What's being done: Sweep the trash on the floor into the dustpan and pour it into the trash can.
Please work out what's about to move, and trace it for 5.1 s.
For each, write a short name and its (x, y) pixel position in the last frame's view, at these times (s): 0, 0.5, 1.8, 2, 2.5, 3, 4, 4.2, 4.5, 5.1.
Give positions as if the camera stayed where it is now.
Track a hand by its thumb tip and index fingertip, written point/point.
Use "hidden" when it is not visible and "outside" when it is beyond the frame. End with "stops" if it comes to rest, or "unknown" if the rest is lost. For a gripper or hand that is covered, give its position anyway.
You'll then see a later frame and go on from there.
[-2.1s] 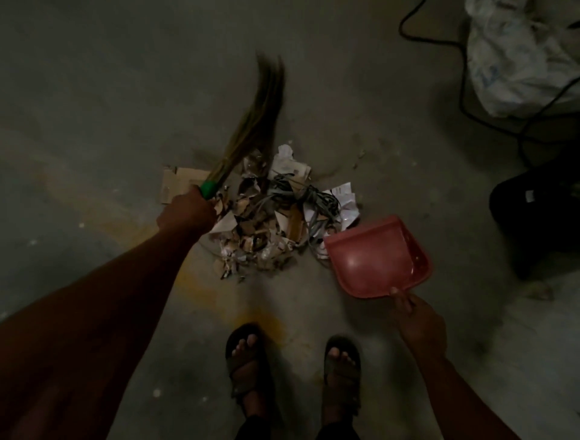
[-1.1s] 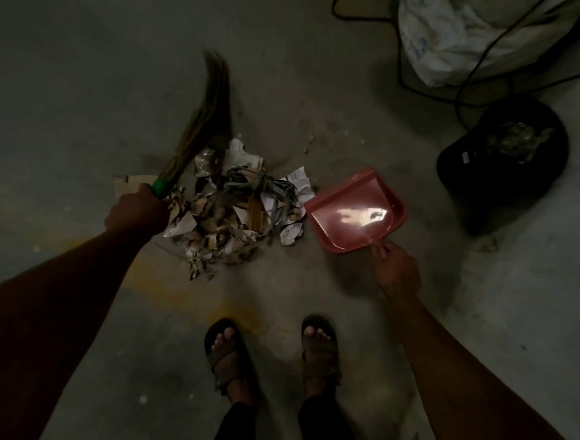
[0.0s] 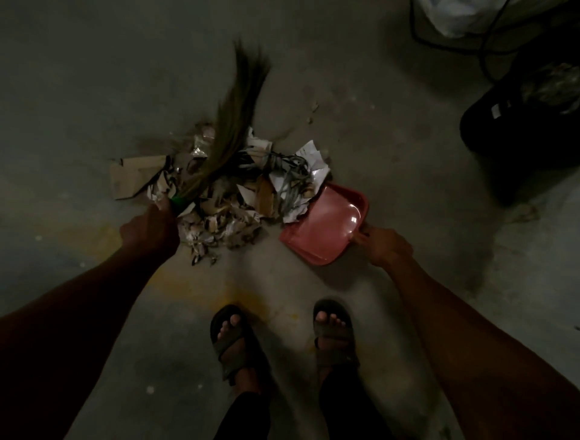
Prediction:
grass broom with green handle: (207, 171) (230, 201) (235, 165) (228, 126) (282, 71) outside (472, 37) (473, 37) (474, 38) (480, 38)
red plastic dustpan: (326, 224) (307, 205) (310, 183) (314, 168) (380, 126) (551, 64) outside outside outside outside
bundle of grey cords and white paper: (292, 177) (317, 171) (327, 145) (331, 133) (386, 92) (518, 44) outside outside outside outside
pile of cardboard and paper scraps: (216, 216) (207, 200) (208, 182) stops
folded white paper scrap: (258, 148) hidden hidden (259, 131) (321, 61) (430, 0) (565, 20) (575, 15) outside outside
left hand: (173, 226)/(161, 205) (184, 252)/(182, 224) (193, 231)/(184, 204) (196, 208)/(184, 178) (269, 159)/(249, 152) (362, 125)/(335, 118) (429, 130)/(409, 126) (433, 127)/(410, 120) (438, 119)/(414, 111) (442, 114)/(418, 105)
right hand: (350, 230)/(359, 230) (328, 211)/(336, 221) (333, 202)/(336, 217) (341, 193)/(346, 214) (403, 168)/(401, 198) (535, 163)/(536, 167) outside outside outside outside

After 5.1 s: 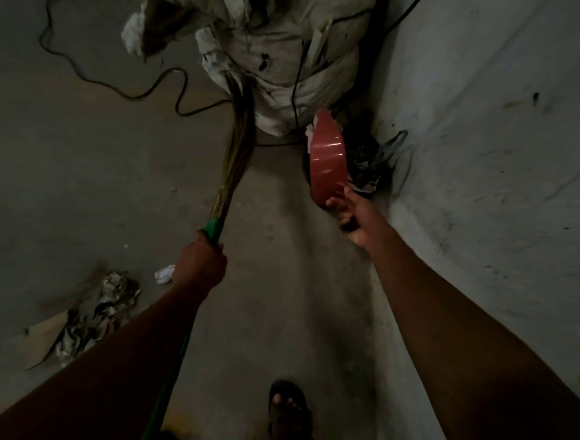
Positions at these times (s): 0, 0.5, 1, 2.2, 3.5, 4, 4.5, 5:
grass broom with green handle: (226, 191) (231, 187) (229, 188) (241, 193) (228, 284) (130, 333) (139, 328) (73, 372)
red plastic dustpan: (328, 161) (343, 158) (365, 151) (358, 159) (319, 217) (257, 251) (216, 267) (170, 293)
bundle of grey cords and white paper: (370, 163) (346, 169) stops
crumpled white paper ball: (165, 274) (165, 274) (165, 274) (165, 274) (165, 274) (165, 274) (165, 274) (112, 306)
folded white paper scrap: (311, 135) (332, 122) (299, 163) (282, 184) (211, 224) (94, 284) (80, 291) (51, 304)
left hand: (220, 245)/(205, 243) (224, 243)/(207, 238) (224, 241)/(209, 239) (233, 244)/(219, 240) (231, 324)/(225, 334) (141, 375)/(135, 386) (145, 371)/(145, 372) (77, 425)/(75, 432)
right hand: (345, 189)/(337, 189) (350, 182)/(331, 194) (367, 175)/(345, 180) (349, 176)/(346, 178) (313, 252)/(322, 263) (250, 288)/(280, 285) (210, 302)/(240, 302) (168, 333)/(192, 331)

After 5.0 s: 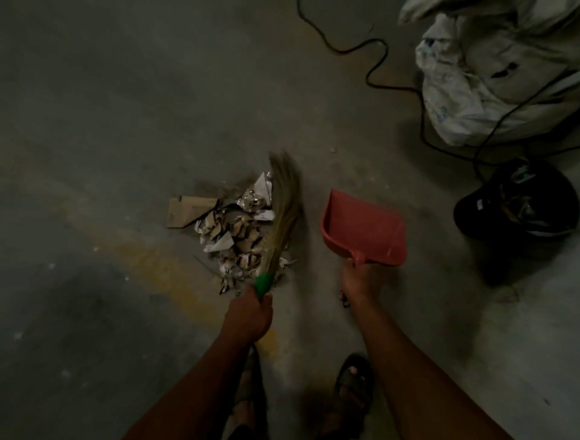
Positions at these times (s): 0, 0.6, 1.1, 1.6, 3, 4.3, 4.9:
grass broom with green handle: (274, 249) (329, 195) (271, 246) (195, 228) (209, 275) (209, 246) (243, 281)
red plastic dustpan: (364, 230) (389, 216) (355, 212) (318, 250) (273, 269) (287, 258) (294, 264)
pile of cardboard and paper scraps: (236, 238) (236, 238) (236, 238) (236, 238) (263, 246) (268, 237) (288, 250)
flat brown cardboard piece: (189, 210) (189, 210) (189, 210) (189, 210) (252, 234) (248, 210) (221, 223)
crumpled white paper ball: (264, 215) (264, 217) (264, 217) (264, 217) (287, 220) hidden hidden
folded white paper scrap: (263, 188) (256, 188) (256, 188) (256, 188) (260, 179) (309, 182) (309, 182)
left hand: (268, 291)/(256, 296) (327, 221)/(325, 232) (278, 289)/(273, 298) (202, 266)/(196, 278) (182, 330)/(175, 314) (189, 298)/(182, 305) (212, 328)/(203, 329)
right hand: (351, 261)/(361, 271) (377, 245)/(393, 249) (349, 247)/(368, 248) (325, 285)/(338, 275) (293, 285)/(301, 273) (305, 292)/(313, 286) (308, 301)/(315, 293)

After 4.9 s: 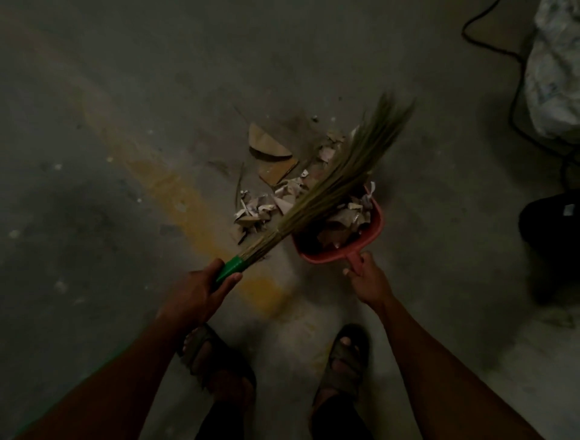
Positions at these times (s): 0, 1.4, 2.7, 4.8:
grass broom with green handle: (281, 231) (254, 212) (295, 172) (309, 204)
red plastic dustpan: (339, 227) (324, 226) (353, 224) (384, 226)
pile of cardboard and paper scraps: (331, 210) (321, 220) (344, 218) (374, 224)
flat brown cardboard piece: (270, 154) (306, 176) (375, 122) (407, 188)
left hand: (237, 276)/(224, 274) (215, 257)/(212, 236) (266, 213)/(246, 214) (248, 229)/(250, 214)
right hand: (345, 272)/(356, 265) (345, 260)/(355, 247) (382, 276)/(386, 270) (401, 265)/(400, 257)

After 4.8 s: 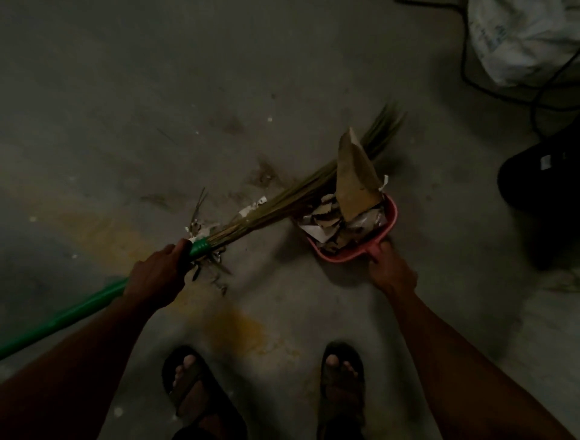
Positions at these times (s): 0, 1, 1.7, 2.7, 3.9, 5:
grass broom with green handle: (254, 220) (255, 167) (322, 175) (537, 118) (549, 122) (570, 130)
red plastic dustpan: (347, 224) (359, 220) (405, 207) outside outside outside
pile of cardboard and paper scraps: (340, 223) (351, 212) (407, 205) outside outside hidden
flat brown cardboard piece: (356, 180) (371, 184) (418, 196) outside outside outside
folded white paper scrap: hidden (384, 154) (408, 164) outside hidden hidden
left hand: (187, 266)/(185, 248) (207, 250)/(203, 234) (240, 252)/(237, 240) (489, 205)/(456, 194) (511, 188)/(476, 172) (522, 206)/(488, 195)
right hand: (373, 266)/(372, 255) (385, 278)/(390, 264) (428, 277)/(430, 266) outside outside outside

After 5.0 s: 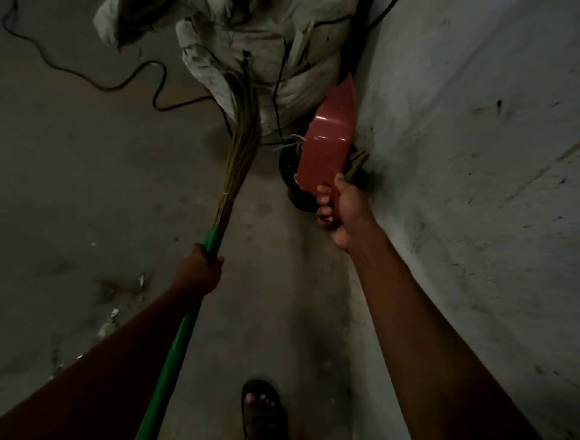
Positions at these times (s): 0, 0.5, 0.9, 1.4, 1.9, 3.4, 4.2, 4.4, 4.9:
grass broom with green handle: (226, 200) (220, 208) (220, 207) (227, 210) (225, 221) outside (86, 344) (117, 341) (59, 404)
red plastic dustpan: (327, 141) (331, 162) (327, 146) (347, 157) (327, 154) (61, 324) (165, 302) (172, 300) (161, 314)
left hand: (221, 257)/(205, 258) (218, 260)/(202, 260) (217, 263)/(200, 263) (224, 262)/(208, 262) (221, 268)/(206, 267) outside (85, 391)/(85, 401) (123, 388)/(124, 400) outside
right hand: (337, 176)/(321, 190) (330, 176)/(330, 172) (326, 170)/(321, 173) (338, 178)/(336, 172) (322, 169)/(314, 164) (64, 360)/(64, 365) (165, 327)/(173, 338) (175, 325)/(184, 335) (168, 341)/(179, 351)

